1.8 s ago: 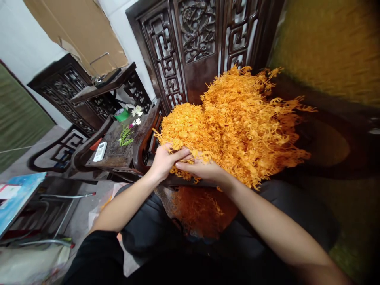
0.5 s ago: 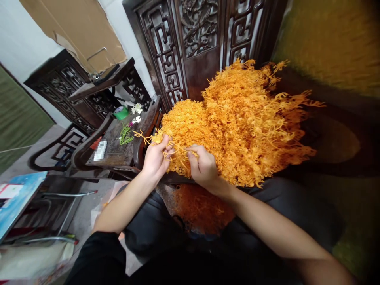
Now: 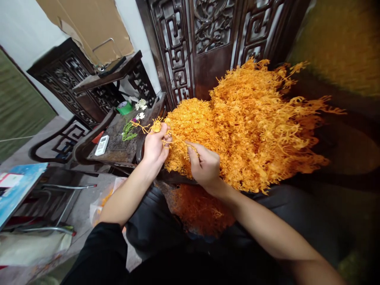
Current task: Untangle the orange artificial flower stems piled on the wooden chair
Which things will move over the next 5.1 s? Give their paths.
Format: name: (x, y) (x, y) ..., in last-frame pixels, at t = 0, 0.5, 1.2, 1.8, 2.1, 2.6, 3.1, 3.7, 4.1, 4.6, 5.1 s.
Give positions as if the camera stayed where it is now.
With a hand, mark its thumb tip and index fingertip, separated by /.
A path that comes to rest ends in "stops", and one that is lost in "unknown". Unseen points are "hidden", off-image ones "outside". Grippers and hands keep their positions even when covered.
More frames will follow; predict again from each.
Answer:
orange artificial flower stem: (163, 132) (165, 126) (157, 115) (168, 123) (171, 122) (175, 124) (163, 117) (173, 129) (150, 115) (150, 115) (184, 142)
left hand: (171, 122)/(166, 126) (176, 121)/(172, 121) (169, 114)/(167, 124) (182, 123)/(176, 130) (180, 118)/(178, 125) (180, 115)/(179, 121) (173, 114)/(173, 119) (185, 128)/(181, 136) (160, 107)/(162, 113) (157, 104)/(161, 111) (193, 150)/(193, 145)
right hand: (191, 148)/(184, 143) (187, 142)/(184, 141) (207, 107)/(211, 116) (208, 102)/(206, 94) (198, 117)/(196, 116) (181, 123)/(183, 125) (190, 121)/(191, 127) (208, 79)/(205, 93) (192, 126)/(191, 120) (184, 147)/(187, 155) (189, 147)/(197, 152)

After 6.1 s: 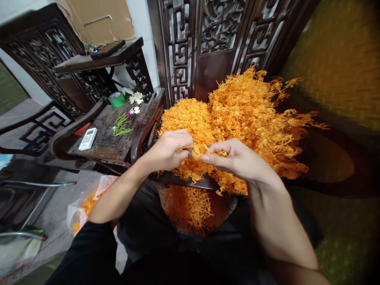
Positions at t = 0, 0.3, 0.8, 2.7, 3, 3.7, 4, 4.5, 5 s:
orange artificial flower stem: (195, 150) (159, 143) (170, 142) (160, 175) (157, 175) (170, 180) (188, 194) (206, 205) (200, 195)
left hand: (191, 151)/(188, 159) (179, 148)/(171, 155) (184, 141)/(178, 143) (159, 182)/(166, 180) (160, 182)/(166, 177) (177, 188)/(176, 185) (195, 207)/(194, 201) (210, 217)/(210, 211) (206, 200)/(205, 200)
right hand: (199, 160)/(211, 167) (251, 153)/(262, 166) (202, 143)/(205, 150) (200, 202)/(203, 199) unknown

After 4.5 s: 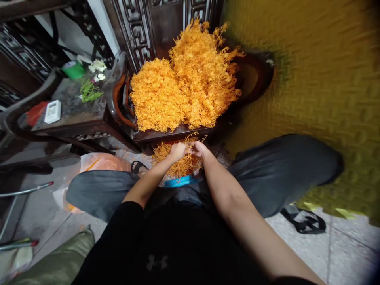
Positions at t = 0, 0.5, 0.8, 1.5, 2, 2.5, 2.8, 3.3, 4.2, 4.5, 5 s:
orange artificial flower stem: (185, 146) (179, 140) (188, 149) (192, 148) hidden hidden hidden hidden hidden hidden hidden
left hand: (189, 153)/(189, 150) (184, 140)/(184, 142) (190, 149)/(190, 149) (184, 155)/(194, 147) (158, 110)/(151, 102) (155, 101)/(149, 95) (155, 100)/(148, 95) (149, 82)/(141, 76) (150, 78)/(146, 74) (148, 89)/(141, 82) (152, 98)/(147, 91)
right hand: (186, 141)/(185, 142) (184, 143)/(184, 141) (195, 141)/(195, 142) (156, 87)/(152, 76) (170, 123)/(156, 100) (169, 122)/(156, 103) (168, 120)/(156, 101) (150, 75)/(152, 63) (154, 77)/(156, 67) (154, 92)/(159, 79) (155, 96)/(157, 88)

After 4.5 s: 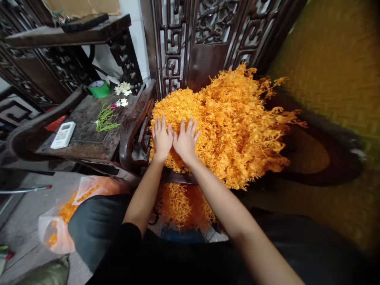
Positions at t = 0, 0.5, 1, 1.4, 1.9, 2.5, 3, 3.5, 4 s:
large tangled pile of orange flower stems: (242, 127) (242, 127) (242, 127) (238, 130) (236, 132) (232, 130) (229, 130) (236, 130) (231, 132)
left hand: (170, 126)/(164, 116) (172, 131)/(168, 122) (175, 125)/(169, 122) (262, 130)/(264, 122) (284, 81)/(276, 82) (245, 68)/(245, 69) (260, 132)/(272, 120) (266, 132)/(266, 107) (245, 146)/(261, 132)
right hand: (176, 132)/(185, 118) (175, 131)/(179, 122) (181, 140)/(186, 125) (269, 144)/(286, 121) (279, 135)/(288, 116) (227, 138)/(232, 123) (271, 135)/(288, 106) (306, 120)/(292, 119) (256, 113)/(263, 101)

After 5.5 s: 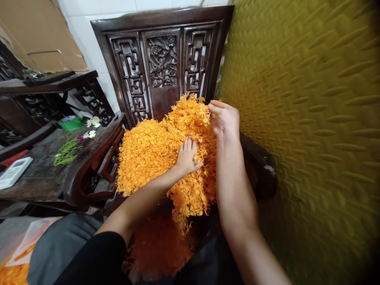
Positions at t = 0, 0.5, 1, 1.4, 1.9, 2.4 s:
large tangled pile of orange flower stems: (191, 152) (192, 155) (196, 148) (198, 143) (196, 146) (194, 150)
orange artificial flower stem: (207, 117) (214, 115) (219, 102) (220, 98) (258, 104) (277, 185)
right hand: (208, 106)/(211, 102) (217, 107)/(221, 102) (224, 89)/(229, 83) (227, 84)/(235, 75) (337, 64)/(362, 33) unknown

